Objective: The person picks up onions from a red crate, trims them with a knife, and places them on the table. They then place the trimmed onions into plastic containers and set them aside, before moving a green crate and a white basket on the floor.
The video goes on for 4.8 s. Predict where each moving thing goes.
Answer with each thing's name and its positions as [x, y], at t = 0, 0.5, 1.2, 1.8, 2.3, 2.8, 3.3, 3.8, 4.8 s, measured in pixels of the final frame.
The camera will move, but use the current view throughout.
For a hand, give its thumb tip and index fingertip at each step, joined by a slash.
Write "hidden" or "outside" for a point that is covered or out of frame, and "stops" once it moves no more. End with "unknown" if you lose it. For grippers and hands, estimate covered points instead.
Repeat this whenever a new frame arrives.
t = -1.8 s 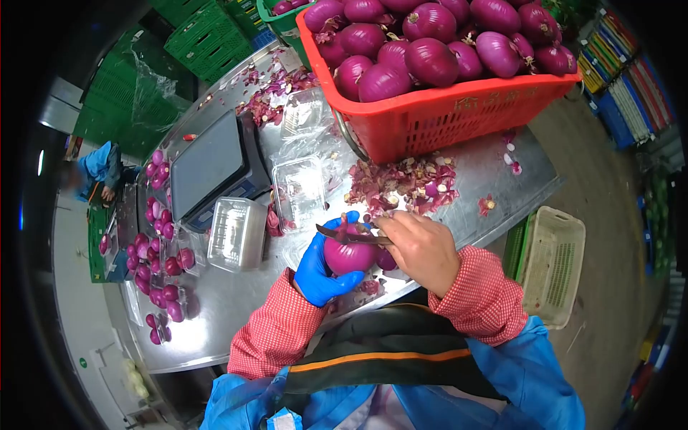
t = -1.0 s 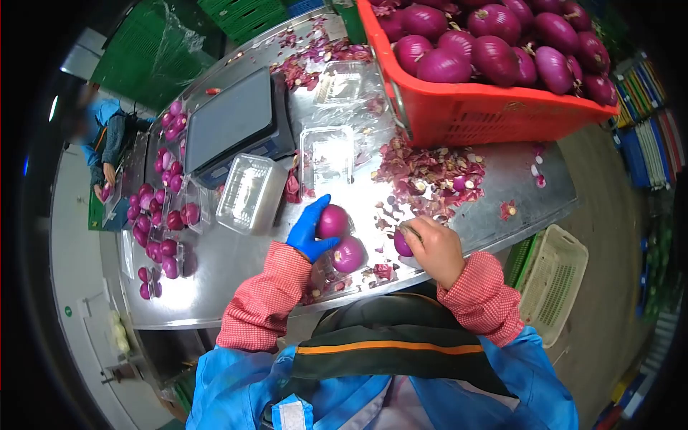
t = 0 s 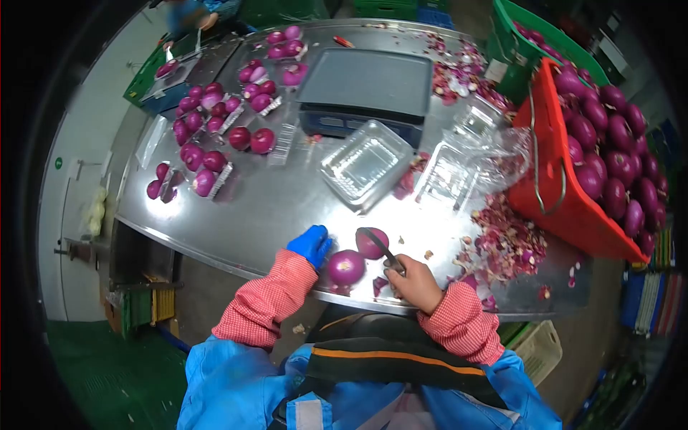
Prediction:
curved knife: [386, 253] [434, 217] [385, 227] [292, 177] [286, 172] [287, 179] [292, 175] [269, 121] [308, 143]
red onion: [372, 243] [261, 169] [261, 169] [261, 169] [261, 169] [261, 169] [261, 169] [261, 169] [266, 172]
red onion: [345, 268] [247, 190] [247, 190] [247, 190] [247, 190] [247, 190] [247, 190] [247, 190] [236, 182]
clear plastic tray: [357, 257] [257, 182] stops
dark red onion: [262, 141] [262, 141] [268, 136] [262, 137] [269, 136] [281, 126] stops
dark red onion: [240, 138] [240, 138] [240, 138] [240, 138] [240, 138] [240, 138] [244, 120] [258, 127] [291, 110]
clear plastic tray: [277, 140] [277, 140] [277, 140] [277, 140] [281, 128] [284, 122] [287, 125] [278, 126] [281, 122]
left hand: [329, 242]/[323, 235] [240, 170]/[234, 153] [267, 153]/[268, 119] [275, 142]/[271, 112] [278, 148]/[275, 123] [292, 131]/[284, 111] [259, 122]/[243, 102] [262, 124]/[251, 117] [264, 203]/[266, 173]
right hand: [391, 271]/[391, 269] [431, 221]/[436, 211] [386, 230]/[387, 227] [293, 182]/[290, 174] [286, 178]/[286, 174] [287, 183]/[286, 178] [290, 181]/[292, 173] [277, 130]/[291, 122] [296, 167]/[299, 163]

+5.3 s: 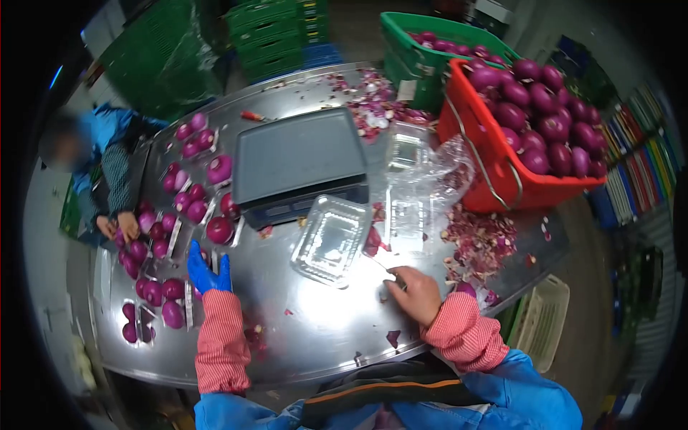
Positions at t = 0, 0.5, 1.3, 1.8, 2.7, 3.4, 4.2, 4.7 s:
curved knife: [385, 271] [406, 283] [516, 279] [551, 249] [538, 255] [522, 293] [524, 248] [512, 259]
red onion: [560, 159] [560, 159] [563, 158] [547, 242] [518, 268] [526, 298] [494, 285] [452, 286]
clear plastic tray: [407, 220] [409, 254] [458, 274] stops
left hand: [223, 258]/[198, 242] [327, 220]/[319, 180] [570, 180]/[565, 139] [555, 268]/[550, 216] [528, 292]/[512, 240] [533, 309]/[524, 279] [503, 306]/[488, 261] [445, 263]/[442, 235]
right hand: [388, 284]/[391, 274] [430, 280]/[429, 275] [518, 282]/[516, 278] [561, 254]/[565, 236] [538, 265]/[525, 275] [536, 284]/[537, 272] [521, 266]/[521, 260] [513, 275]/[512, 266]

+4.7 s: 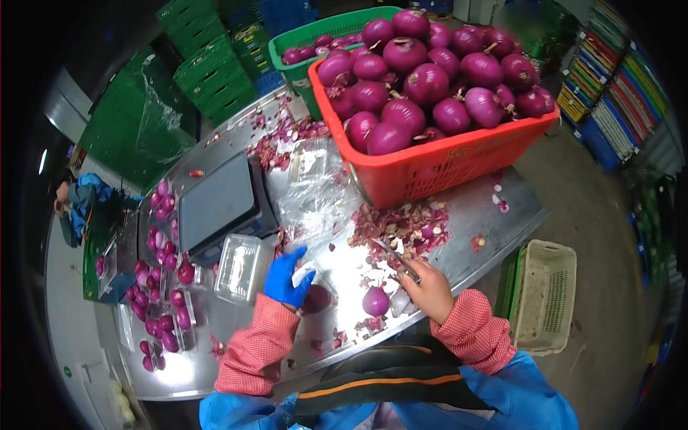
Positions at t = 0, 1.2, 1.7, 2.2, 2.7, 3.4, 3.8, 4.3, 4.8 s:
curved knife: [399, 259] [457, 270] [467, 250] [362, 287] [412, 259] [381, 290] [408, 271] [384, 289] [401, 277]
red onion: hidden [482, 66] [389, 196] [357, 296] [372, 281] [369, 291] [365, 288] [369, 295] [329, 283]
left hand: [315, 277]/[304, 251] [499, 81]/[470, 42] [392, 198]/[399, 158] [371, 329]/[355, 268] [384, 313]/[362, 248] [384, 316]/[367, 262] [382, 314]/[363, 259] [380, 318]/[369, 266] [345, 297]/[316, 262]
right hand: [402, 278]/[404, 267] [455, 283]/[456, 282] [460, 266]/[457, 261] [396, 280]/[390, 268] [402, 277]/[387, 284] [411, 284]/[405, 268] [429, 274]/[423, 258] [413, 278]/[406, 261] [398, 282]/[397, 270]

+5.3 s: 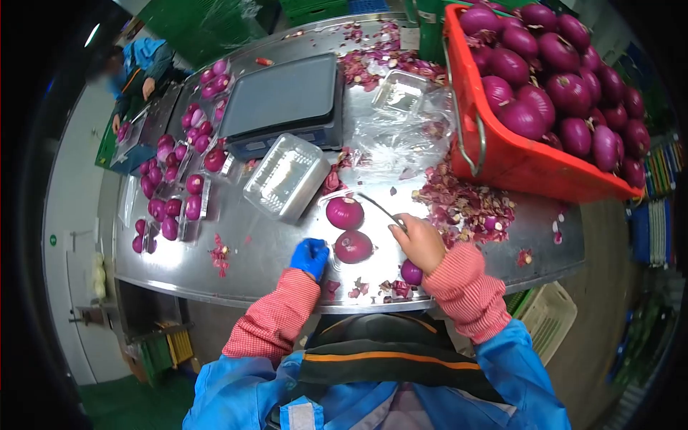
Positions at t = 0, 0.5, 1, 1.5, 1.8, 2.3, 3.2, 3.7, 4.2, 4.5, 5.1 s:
curved knife: [385, 212] [328, 245] [253, 219] [242, 226] [285, 246] [348, 260] [480, 250] [464, 255] [459, 265] [480, 244] [465, 245]
red onion: [353, 246] [284, 264] [202, 251] stops
red onion: [344, 212] [314, 243] [210, 225] stops
clear plastic tray: [347, 228] [301, 254] [213, 239] stops
red onion: [520, 119] [520, 119] [520, 119] [520, 119] [520, 119] [520, 119] [521, 98] [449, 242] [440, 271] [437, 249] [437, 248]
clear plastic tray: hidden hidden [277, 172] [265, 171] [300, 186] [367, 216] stops
left hand: [326, 247]/[321, 242] [274, 251]/[270, 249] [192, 242]/[181, 231] [194, 224]/[181, 207] [206, 200]/[196, 182] [391, 119]/[406, 86] [528, 59]/[526, 84] [447, 255]/[459, 209] [431, 275]/[450, 244] [443, 275]/[441, 211] [448, 278]/[431, 208]
right hand: [394, 230]/[398, 220] [331, 260]/[338, 260] [270, 216]/[272, 208] [267, 217]/[265, 214] [315, 238]/[313, 236] [365, 266]/[376, 245] [475, 255]/[476, 250] [496, 264]/[502, 245] [485, 259]/[485, 237] [493, 261]/[499, 240] [480, 259]/[488, 237]

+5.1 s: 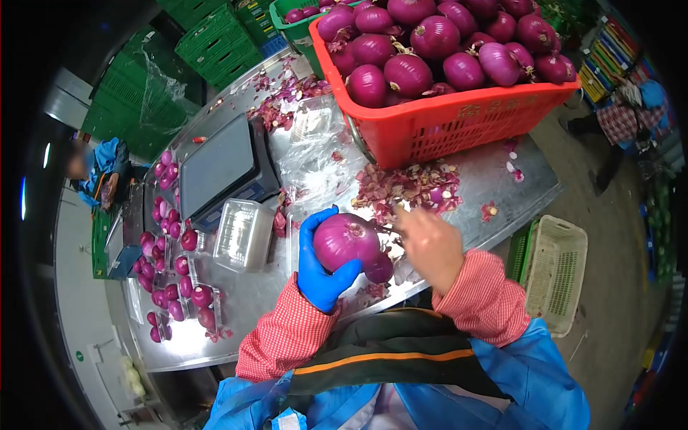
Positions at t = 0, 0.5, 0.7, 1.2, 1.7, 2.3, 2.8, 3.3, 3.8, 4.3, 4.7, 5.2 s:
curved knife: [385, 229] [403, 208] [382, 210] [358, 248] [365, 223] [398, 230] [443, 228] [469, 215] [362, 221] [376, 233] [376, 232] [380, 212]
red onion: [346, 243] [365, 230] [350, 237] [352, 255] [353, 255] [301, 255] stops
red onion: hidden hidden hidden hidden hidden hidden outside [414, 3] [350, 223] [339, 238] stops
left hand: [360, 265]/[327, 211] [371, 274]/[345, 203] [366, 265]/[336, 205] [367, 284]/[348, 224] [367, 283]/[346, 227] [310, 227]/[289, 191] outside outside [304, 195]/[364, 192] [296, 221]/[341, 202] [302, 220]/[340, 201] [314, 222]/[340, 200]
right hand: [409, 234]/[403, 211] [390, 227]/[379, 227] [381, 231]/[374, 241] [394, 240]/[384, 223] [369, 249]/[372, 228] [396, 247]/[397, 239] [439, 243]/[443, 241] [462, 221]/[463, 220] [401, 222]/[391, 197] [402, 229]/[396, 206] [404, 236]/[397, 211] [376, 231]/[379, 206]

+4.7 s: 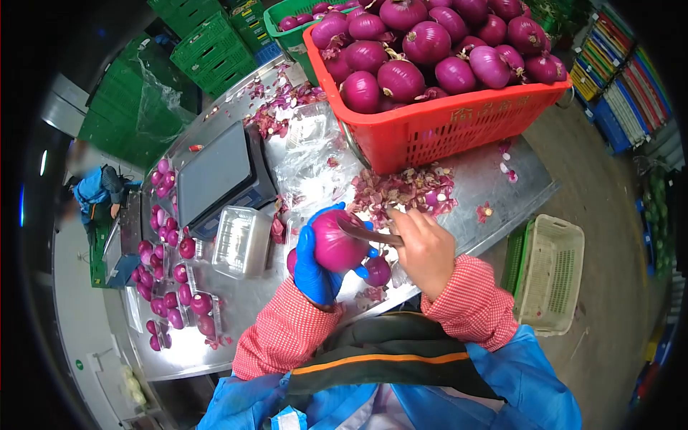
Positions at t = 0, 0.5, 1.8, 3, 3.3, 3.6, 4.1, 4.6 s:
curved knife: [373, 235] [376, 215] [399, 210] [363, 255] [389, 237] [367, 251] [321, 212] [238, 259]
red onion: [292, 261] [292, 261] [292, 261] [292, 261] [292, 261] [300, 263] [309, 266] [207, 291]
red onion: [339, 240] [339, 238] [356, 239] [347, 255] [337, 262] [307, 238] [323, 237] [204, 256]
clear plastic tray: [306, 248] [306, 248] [306, 248] [306, 248] [306, 248] [306, 248] [316, 253] [206, 277]
left hand: [300, 224]/[337, 205] [312, 226]/[336, 205] [368, 270]/[334, 209] [343, 272]/[349, 230] [343, 279]/[328, 237] [312, 247]/[291, 225] [293, 273]/[296, 265] [195, 300]/[200, 294]
right hand: [400, 238]/[393, 214] [372, 234]/[375, 210] [381, 233]/[372, 221] [383, 252]/[379, 231] [381, 244]/[384, 235] [367, 256]/[370, 249] [328, 232]/[329, 217] [242, 276]/[239, 259]

